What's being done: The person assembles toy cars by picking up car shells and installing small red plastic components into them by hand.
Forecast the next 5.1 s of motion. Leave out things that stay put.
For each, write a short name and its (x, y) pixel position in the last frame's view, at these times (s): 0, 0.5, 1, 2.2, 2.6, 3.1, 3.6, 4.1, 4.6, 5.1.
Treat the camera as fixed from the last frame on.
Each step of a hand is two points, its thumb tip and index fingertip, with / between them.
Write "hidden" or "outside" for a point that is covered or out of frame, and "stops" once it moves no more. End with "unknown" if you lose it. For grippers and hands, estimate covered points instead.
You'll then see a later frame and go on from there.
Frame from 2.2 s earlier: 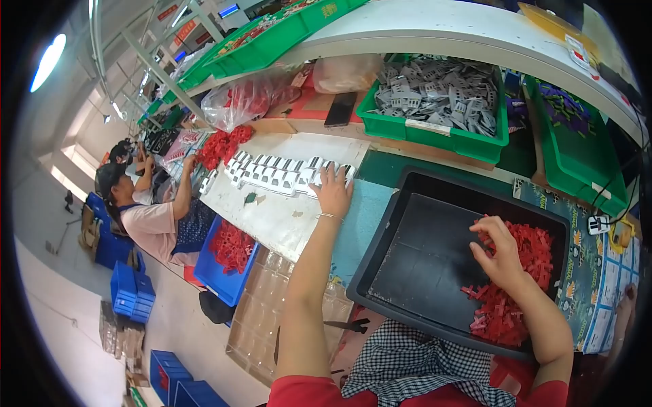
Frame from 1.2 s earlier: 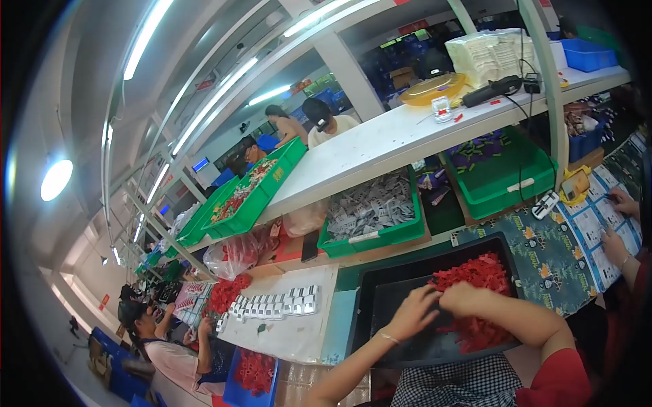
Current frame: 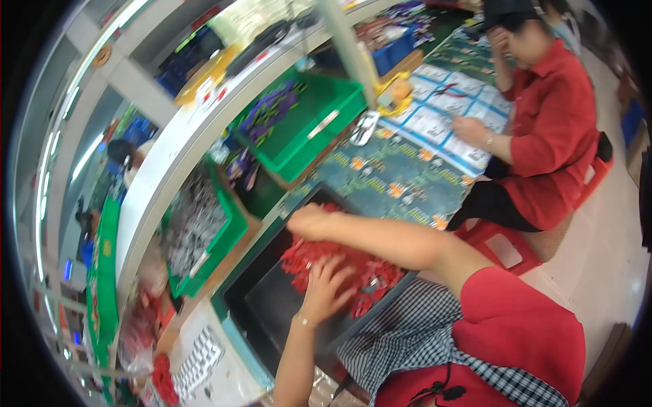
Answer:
small red plastic component: hidden hidden (287, 255) (266, 255) (279, 257) (270, 264) (277, 259) (276, 258) (281, 258) (382, 93)
left hand: (352, 293)/(352, 270) (350, 286)/(352, 277) (289, 262)/(288, 256) (264, 258)/(266, 251) (276, 260)/(279, 257) (269, 262)/(276, 256) (277, 261)/(286, 259) (279, 260)/(285, 263) (277, 261)/(285, 266) (272, 258)/(276, 275)
right hand: (304, 233)/(302, 232) (302, 238)/(300, 236) (296, 247)/(291, 243) (429, 38)/(444, 30) (286, 235)/(277, 226) (288, 276)/(270, 267) (285, 265)/(282, 258) (281, 262)/(275, 254) (287, 258)/(286, 251) (374, 102)/(367, 105)

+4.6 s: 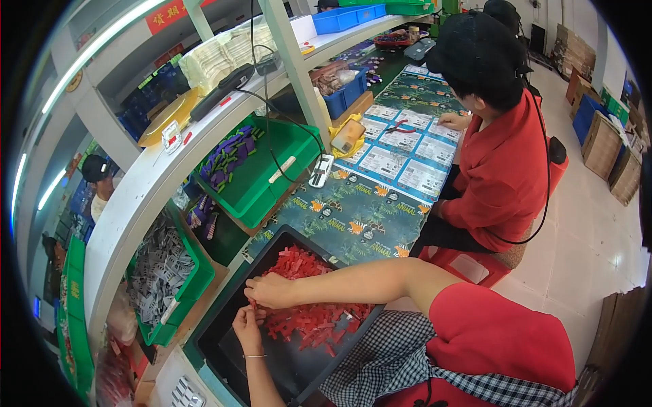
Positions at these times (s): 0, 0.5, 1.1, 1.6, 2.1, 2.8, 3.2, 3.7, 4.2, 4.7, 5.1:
small red plastic component: (252, 301) (340, 136) (247, 307) (246, 301) (248, 300) (248, 300) (248, 300) (248, 297) (243, 278) (249, 288) (247, 242)
left hand: (248, 305)/(256, 309) (243, 302)/(249, 319) (253, 306)/(257, 307) (254, 307)/(252, 317) (255, 306)/(255, 316) (255, 305)/(258, 313) (255, 306)/(256, 314) (269, 314)/(256, 300) (267, 310)/(259, 300) (260, 308)/(255, 300) (298, 314)/(275, 291)
right hand: (258, 301)/(256, 295) (333, 145)/(326, 148) (245, 309)/(248, 314) (246, 307)/(251, 312) (247, 302)/(251, 307) (247, 301)/(253, 309) (247, 302)/(252, 308) (247, 300)/(252, 306) (246, 279)/(248, 284) (248, 286)/(251, 291) (250, 240)/(250, 247)

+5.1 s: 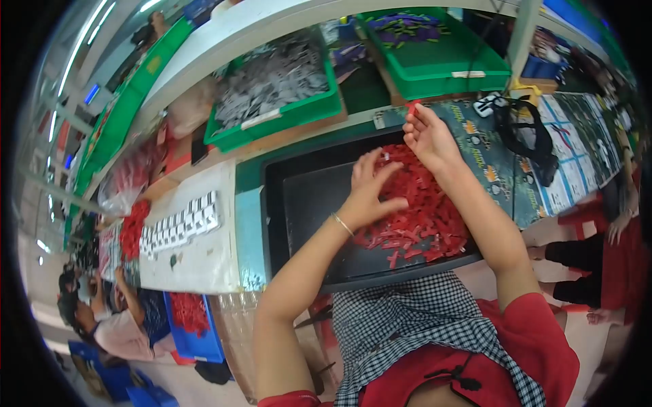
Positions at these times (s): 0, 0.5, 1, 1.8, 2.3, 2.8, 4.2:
small red plastic component: (413, 106) (419, 106) (408, 115) (412, 116) (402, 121) (380, 139) (380, 142)
left hand: (403, 207)/(399, 170) (398, 201)/(391, 160) (382, 187)/(379, 154) (403, 179)/(399, 176) (347, 276)/(354, 262) (444, 221)/(444, 157) unknown
right hand: (419, 107)/(412, 112) (428, 103)/(422, 109) (415, 111)/(409, 119) (418, 111)/(411, 115) (406, 116)/(402, 123) (376, 136)/(374, 144) (378, 140)/(376, 145)

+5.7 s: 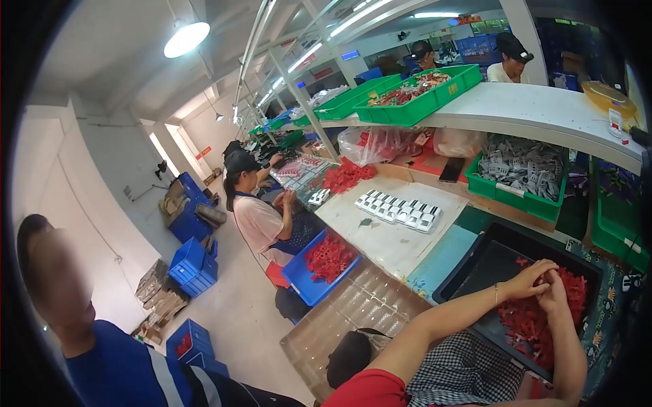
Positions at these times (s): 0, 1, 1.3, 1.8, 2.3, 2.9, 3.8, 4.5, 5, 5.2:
left hand: (543, 288)/(555, 266) (540, 280)/(551, 261) (541, 281)/(552, 252) (541, 280)/(550, 260) (543, 279)/(549, 262) (542, 278)/(548, 263) (546, 279)/(551, 264) (547, 280)/(549, 267) stops

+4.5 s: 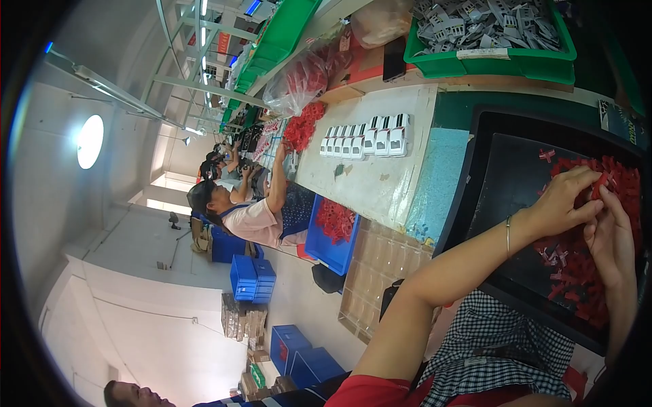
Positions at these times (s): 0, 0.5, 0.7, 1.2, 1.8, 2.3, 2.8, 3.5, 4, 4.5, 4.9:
row of white toy car shells: (365, 137) (365, 137) (365, 137) (365, 137) (365, 137) (365, 137) (362, 138) (335, 139) (327, 150) stops
small red plastic component: (600, 184) (598, 184) (598, 182) (598, 179) (596, 176) (597, 174) (596, 187) (598, 195) (583, 201) (588, 169) (581, 175)
left hand: (596, 210)/(596, 180) (595, 207)/(596, 181) (593, 206)/(593, 184) (595, 204)/(594, 179) (594, 202)/(594, 168) (590, 200)/(583, 148) (416, 139)/(401, 124) (365, 141)/(349, 134) (436, 157)/(426, 131) (582, 170)/(583, 149) (572, 166)/(577, 172)
right hand: (607, 191)/(598, 183) (604, 191)/(597, 183) (604, 191)/(597, 183) (605, 183)/(598, 176) (601, 178)/(596, 176) (601, 177)/(596, 177) (601, 183)/(592, 187) (605, 190)/(593, 193) (588, 197)/(585, 200) (584, 201)/(589, 187) (587, 200)/(593, 191)

